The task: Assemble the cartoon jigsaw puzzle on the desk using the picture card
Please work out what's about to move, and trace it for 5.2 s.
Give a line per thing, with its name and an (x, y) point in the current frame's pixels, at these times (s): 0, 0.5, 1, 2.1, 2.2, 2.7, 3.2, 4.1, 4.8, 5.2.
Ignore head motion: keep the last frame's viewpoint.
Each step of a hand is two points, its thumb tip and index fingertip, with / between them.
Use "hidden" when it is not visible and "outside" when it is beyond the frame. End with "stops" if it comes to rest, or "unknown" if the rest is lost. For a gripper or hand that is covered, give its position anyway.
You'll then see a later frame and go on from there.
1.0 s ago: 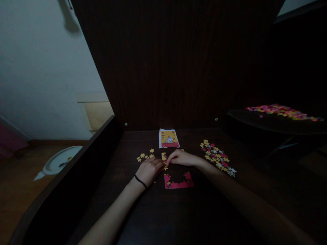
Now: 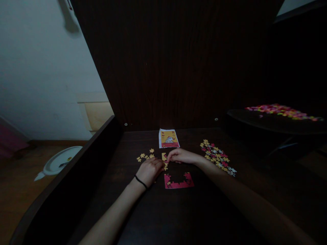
left hand: (164, 168)/(165, 167) (164, 169)/(165, 168) (165, 171)/(165, 169) (165, 173)/(166, 171) (165, 173)/(166, 170) (165, 172)/(166, 171) (164, 171)/(166, 171) (162, 174)/(161, 175) stops
right hand: (170, 160)/(167, 162) (164, 158)/(163, 153) (165, 158)/(163, 156) (165, 159)/(164, 158) (165, 159)/(164, 158) (166, 159)/(164, 158) (166, 159)/(164, 158) (168, 169)/(164, 157) (168, 172)/(163, 157) (168, 174)/(163, 156)

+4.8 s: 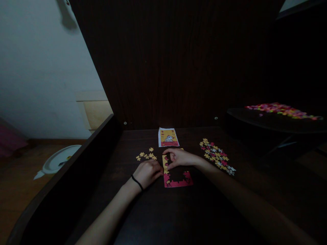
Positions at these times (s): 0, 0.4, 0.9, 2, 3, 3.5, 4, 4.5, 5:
left hand: (163, 173)/(161, 175) (163, 173)/(161, 174) (163, 173)/(162, 174) (162, 172)/(164, 173) (162, 172)/(164, 173) (159, 165)/(161, 166) (150, 156)/(153, 155) (140, 150)/(143, 148) (139, 149)/(141, 148)
right hand: (168, 171)/(163, 156) (167, 173)/(163, 155) (166, 172)/(162, 155) (164, 159)/(164, 155) (166, 169)/(163, 156) (166, 167)/(163, 156) (181, 146)/(182, 146) (181, 150)/(182, 149) (183, 156)/(183, 155)

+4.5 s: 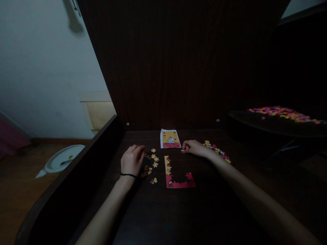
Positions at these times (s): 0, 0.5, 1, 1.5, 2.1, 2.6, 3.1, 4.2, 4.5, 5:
small yellow puzzle piece: (183, 150) (183, 156) (175, 156) hidden hidden hidden hidden hidden hidden hidden
left hand: (143, 151)/(145, 149) (141, 150)/(143, 149) (162, 171)/(164, 172) (162, 179)/(169, 177) (162, 178)/(169, 177) stops
right hand: (183, 152)/(184, 151) (184, 158)/(185, 157) (176, 157)/(175, 157) (173, 167)/(173, 169) (172, 167)/(171, 169) (169, 169)/(171, 170) (169, 171)/(170, 170) (170, 168)/(171, 171) (169, 169)/(170, 171) (169, 170)/(167, 174)

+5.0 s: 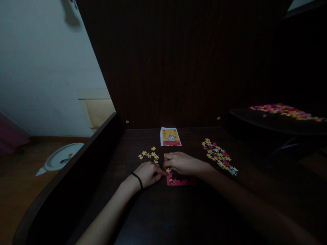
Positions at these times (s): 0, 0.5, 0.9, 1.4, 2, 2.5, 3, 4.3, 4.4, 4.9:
left hand: (160, 175)/(169, 175) (160, 175)/(168, 176) (160, 176)/(168, 176) (160, 175)/(168, 176) (160, 176)/(168, 176) (160, 176)/(168, 176) (160, 176)/(169, 177) (161, 175)/(168, 176) (161, 175)/(169, 175) (169, 180)/(172, 163)
right hand: (169, 168)/(167, 172) (169, 168)/(167, 172) (170, 168)/(166, 172) (169, 168)/(167, 172) (169, 168)/(167, 173) (171, 168)/(167, 171) (170, 168)/(167, 171) (172, 158)/(170, 159) (172, 157)/(171, 158) (175, 155)/(175, 158)

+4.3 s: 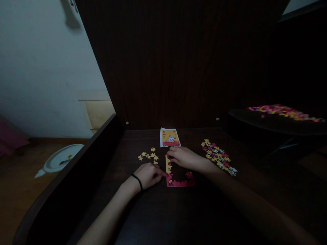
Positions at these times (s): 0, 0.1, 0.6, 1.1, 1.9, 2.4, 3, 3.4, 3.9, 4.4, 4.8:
left hand: (160, 176)/(168, 177) (161, 176)/(169, 176) (169, 181)/(172, 164) (166, 172)/(170, 170) (166, 172)/(169, 172) (165, 172)/(169, 171) (166, 171)/(170, 171) (164, 171)/(170, 170) (164, 171)/(170, 170) (163, 171)/(170, 170) (166, 171)/(169, 170)
right hand: (172, 159)/(170, 160) (172, 157)/(170, 159) (175, 156)/(174, 158) (173, 171)/(174, 173) (172, 173)/(172, 174) stops

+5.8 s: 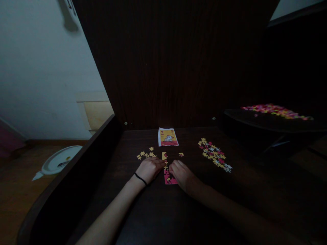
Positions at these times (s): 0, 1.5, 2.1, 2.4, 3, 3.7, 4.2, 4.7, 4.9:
left hand: (163, 168)/(167, 167) (166, 172)/(166, 174) (165, 169)/(166, 170) (140, 147)/(139, 157) (138, 148)/(136, 157) (152, 178)/(152, 171) (151, 180)/(152, 175) stops
right hand: (170, 170)/(170, 173) (170, 170)/(170, 173) (184, 155)/(177, 155) (186, 155)/(179, 155) (185, 156)/(179, 152) (187, 151)/(182, 147) (187, 152)/(182, 147) (184, 156)/(180, 151) (184, 155)/(180, 151)

